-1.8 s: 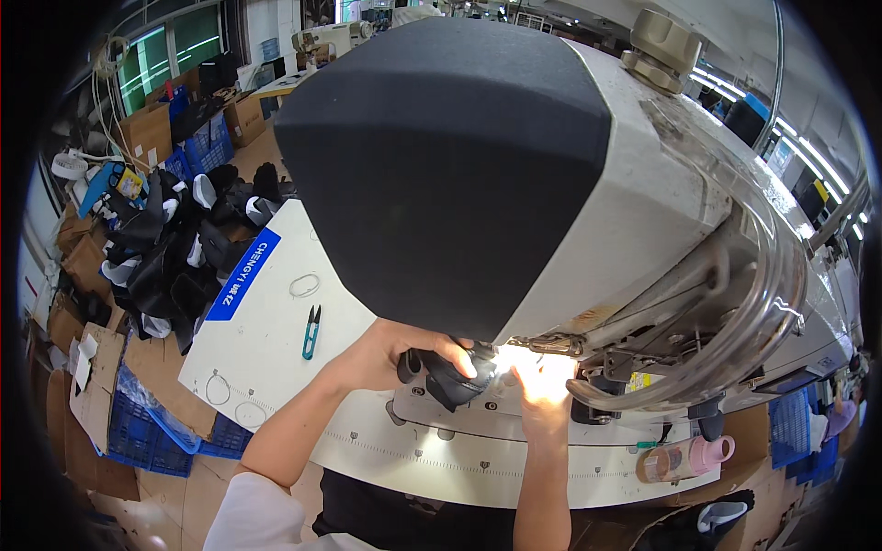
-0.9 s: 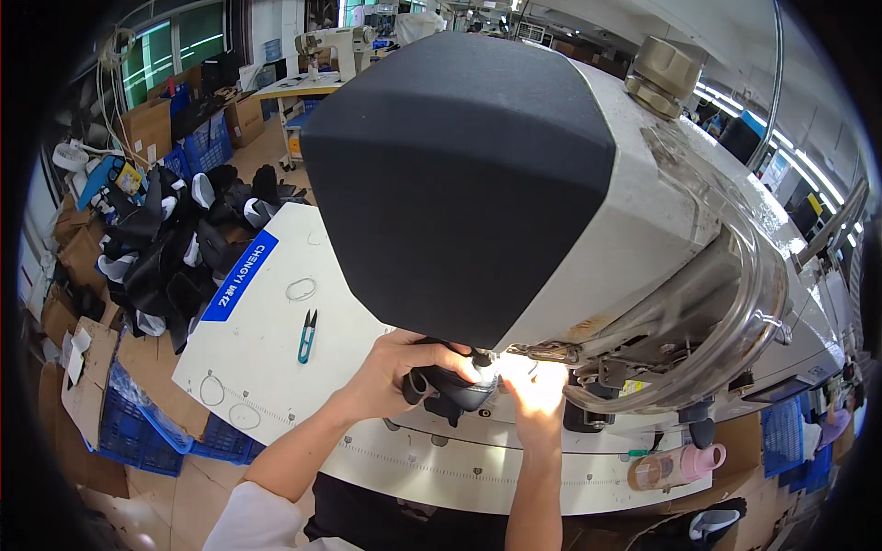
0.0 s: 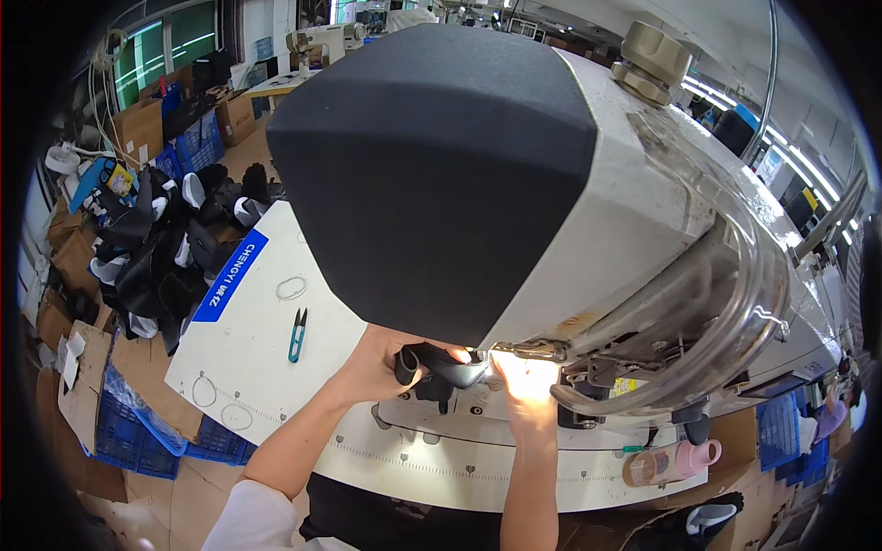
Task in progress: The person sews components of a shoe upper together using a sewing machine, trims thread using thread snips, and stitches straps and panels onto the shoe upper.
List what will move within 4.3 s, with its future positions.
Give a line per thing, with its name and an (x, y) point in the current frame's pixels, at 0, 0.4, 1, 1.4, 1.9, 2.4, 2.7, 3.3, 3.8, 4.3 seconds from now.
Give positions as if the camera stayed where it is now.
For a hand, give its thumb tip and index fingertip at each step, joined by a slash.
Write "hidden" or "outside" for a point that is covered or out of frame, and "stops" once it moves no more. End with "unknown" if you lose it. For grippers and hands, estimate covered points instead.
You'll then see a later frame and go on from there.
black shoe upper with strap: (444, 369) (441, 368) (450, 401) (438, 391) (438, 382) (439, 381) (437, 376) (433, 371) (436, 373) (337, 341)
left hand: (419, 372)/(457, 354) (441, 375)/(442, 324) (432, 418)/(461, 405) (428, 401)/(458, 379) (418, 389)/(452, 372) (420, 383)/(456, 367) (417, 374)/(455, 359) (422, 363)/(452, 345) (432, 363)/(454, 334) (301, 303)/(296, 243)
right hand: (507, 359)/(508, 364) (507, 354)/(509, 357) (513, 375)/(512, 365) (500, 373)/(500, 364) (499, 371)/(499, 362) (501, 362)/(503, 364) (500, 357)/(505, 357) (509, 354)/(514, 352) (505, 364)/(513, 344) (415, 417)/(417, 393)

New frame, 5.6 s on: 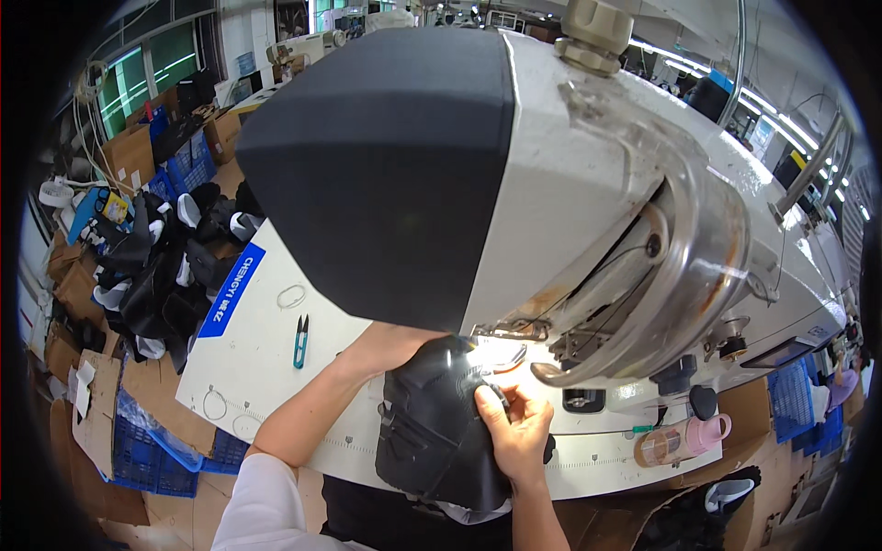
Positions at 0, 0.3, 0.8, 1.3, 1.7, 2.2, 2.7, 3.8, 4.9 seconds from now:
black shoe upper with strap: (441, 420) (443, 424) (439, 426) (438, 426) (437, 424) (433, 432) (428, 436) (440, 457) (485, 481)
teal thread snips: (300, 342) (300, 342) (300, 342) (300, 342) (300, 342) (282, 385) (269, 422) (337, 402) (449, 487)
left hand: (451, 330)/(457, 322) (448, 344)/(459, 336) (456, 343)/(455, 334) (449, 314)/(454, 304) (449, 302)/(454, 292) (328, 326)/(323, 306) (281, 429)/(280, 409) (345, 401)/(358, 383) (431, 483)/(444, 471)
right hand: (483, 392)/(485, 389) (482, 397)/(488, 386) (483, 396)/(484, 388) (490, 385)/(493, 385) (497, 378)/(499, 383) (445, 455)/(467, 427) (405, 493)/(397, 487) (456, 528)/(447, 522) (543, 510)/(582, 484)

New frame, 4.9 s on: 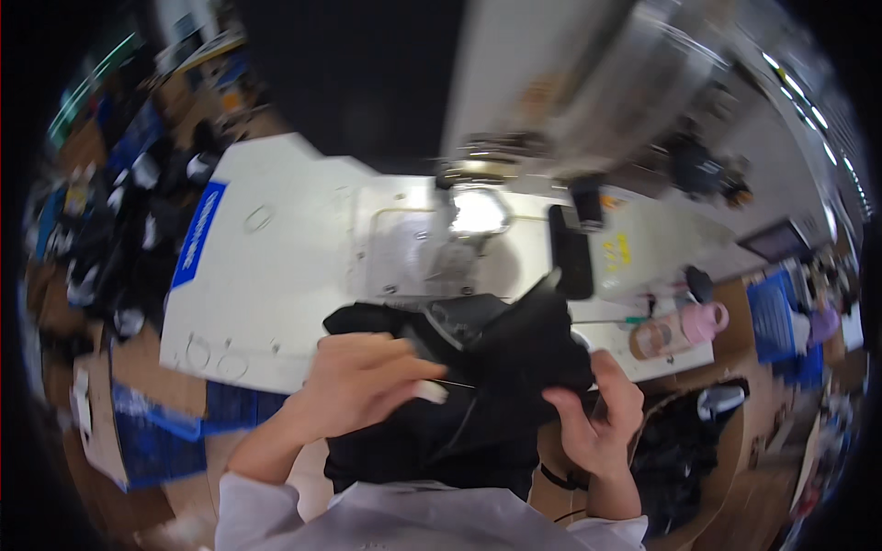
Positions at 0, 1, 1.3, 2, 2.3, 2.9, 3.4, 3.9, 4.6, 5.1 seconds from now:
black shoe upper with strap: hidden hidden hidden (129, 204) (91, 280) (362, 382) (428, 463) (426, 364) (423, 334) (408, 324)
teal thread snips: (438, 383) (274, 263) stops
left hand: (418, 385)/(429, 368) (216, 228)/(197, 211) (224, 165)/(216, 161) (119, 157)/(119, 138) (73, 274)/(73, 266) (458, 464)/(480, 436) (408, 443)/(369, 429) (388, 283)/(374, 277) (411, 222)/(416, 211) (402, 205)/(405, 194)
right hand: (544, 401)/(581, 366) (515, 366)/(519, 346) (425, 389)/(413, 361) (428, 385)/(413, 362) (398, 388)/(400, 342) (463, 359)/(464, 337) (478, 306)/(432, 315) (444, 334)/(440, 329) (465, 284)/(462, 280) (454, 269)/(467, 254)

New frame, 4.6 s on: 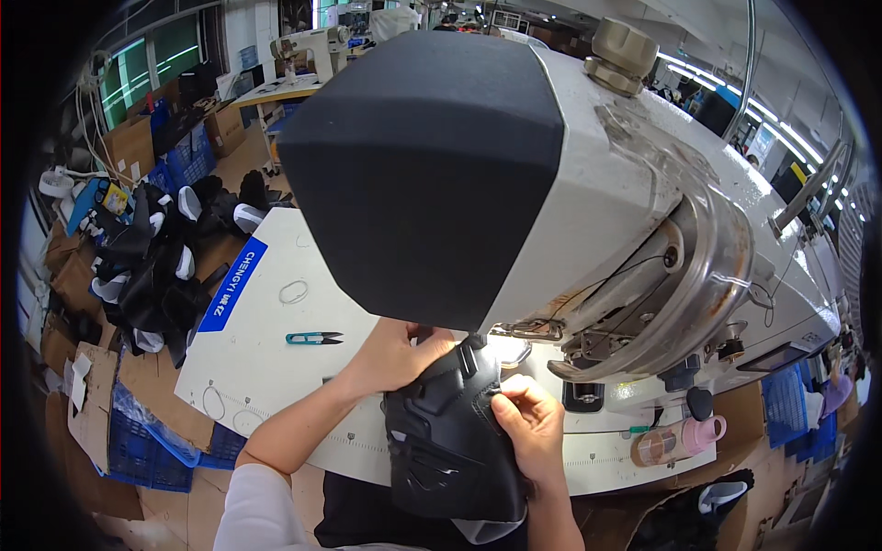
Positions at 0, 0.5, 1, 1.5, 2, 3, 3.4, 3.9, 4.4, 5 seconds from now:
black shoe upper with strap: (449, 438) (437, 426) (435, 425) (435, 425) (438, 424) (462, 423) (469, 422) (456, 421) (447, 410) (423, 400)
teal thread snips: (313, 337) (313, 337) (313, 337) (313, 337) (313, 337) (313, 337) (313, 337) (259, 345) stops
left hand: (454, 338)/(460, 328) (448, 318)/(451, 308) (443, 316)/(447, 308) (441, 314)/(446, 309) (441, 311)/(444, 303) (453, 324)/(453, 306) (433, 329)/(433, 309) (298, 379)/(286, 338) (430, 483)/(420, 414) (420, 411)/(405, 348)
right hand: (494, 400)/(492, 396) (486, 385)/(500, 373) (484, 385)/(499, 356) (487, 386)/(498, 371) (495, 378)/(506, 376) (517, 376)/(527, 365) (517, 379)/(533, 372) (501, 387)/(532, 360) (497, 370)/(525, 387) (475, 394)/(500, 376)

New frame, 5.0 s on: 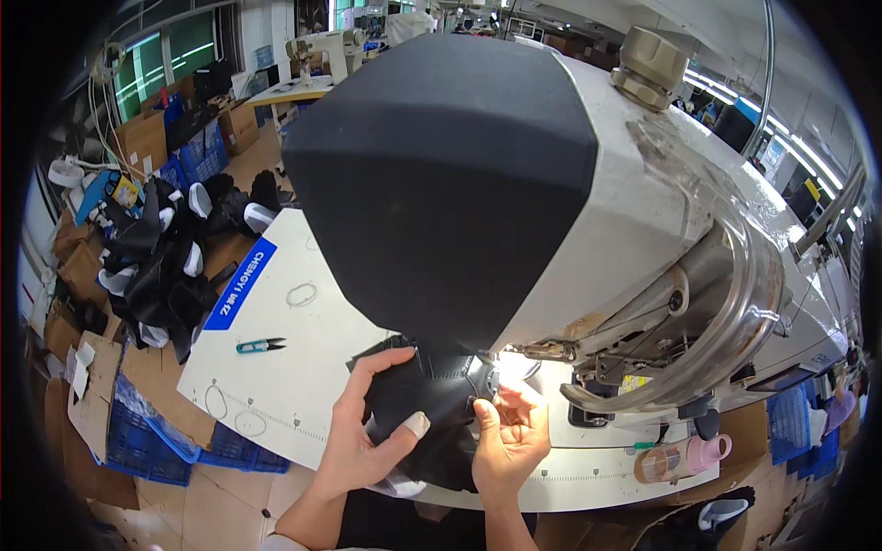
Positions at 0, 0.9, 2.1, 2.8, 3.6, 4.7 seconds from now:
black shoe upper with strap: (425, 410) (415, 405) (443, 407) (435, 417) (403, 395) (408, 387)
left hand: (420, 422)/(409, 358) (407, 389)/(403, 338) (462, 442)/(469, 420) (418, 396)/(434, 389) (391, 328)/(401, 311) (416, 320)/(419, 308)
right hand: (478, 406)/(503, 389) (473, 392)/(498, 385) (513, 395)/(522, 382) (496, 405)/(514, 376) (459, 421)/(472, 405) (438, 407)/(442, 391)

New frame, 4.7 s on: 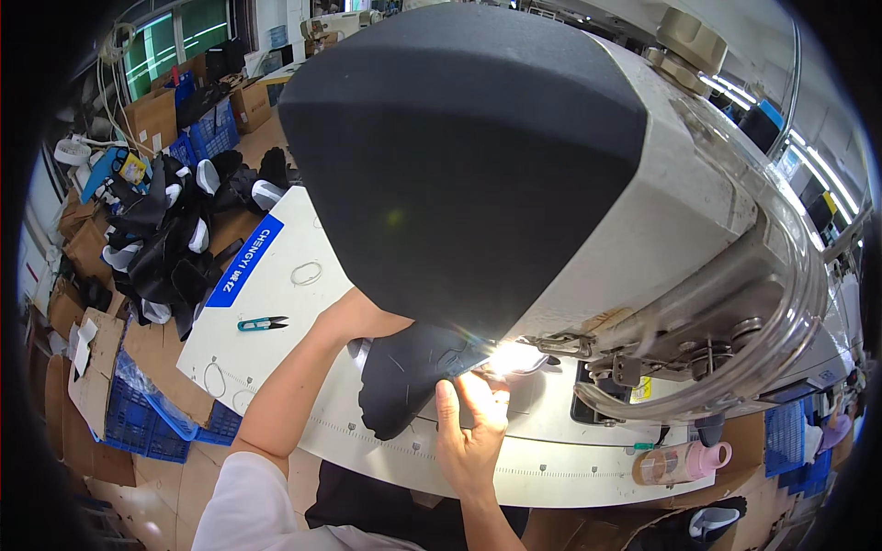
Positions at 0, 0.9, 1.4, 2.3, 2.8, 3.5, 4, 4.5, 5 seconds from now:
black shoe upper with strap: (411, 372) (455, 413) (466, 409) (443, 410) (451, 407) (447, 415) (440, 417) (441, 420) (455, 422)
left hand: (422, 304)/(427, 291) (446, 364)/(447, 338) (446, 365)/(439, 330) (430, 360)/(428, 323) (432, 358)/(431, 325) (470, 376)/(455, 348) (476, 369)/(465, 352) (477, 353)/(471, 336) (476, 380)/(462, 363)
right hand: (440, 395)/(446, 378) (520, 410)/(512, 408) (831, 386)/(829, 376) (840, 370)/(836, 363) (830, 394)/(829, 381) (482, 405)/(486, 399) (482, 401)/(486, 394) (488, 395)/(488, 388) (500, 407)/(494, 401)

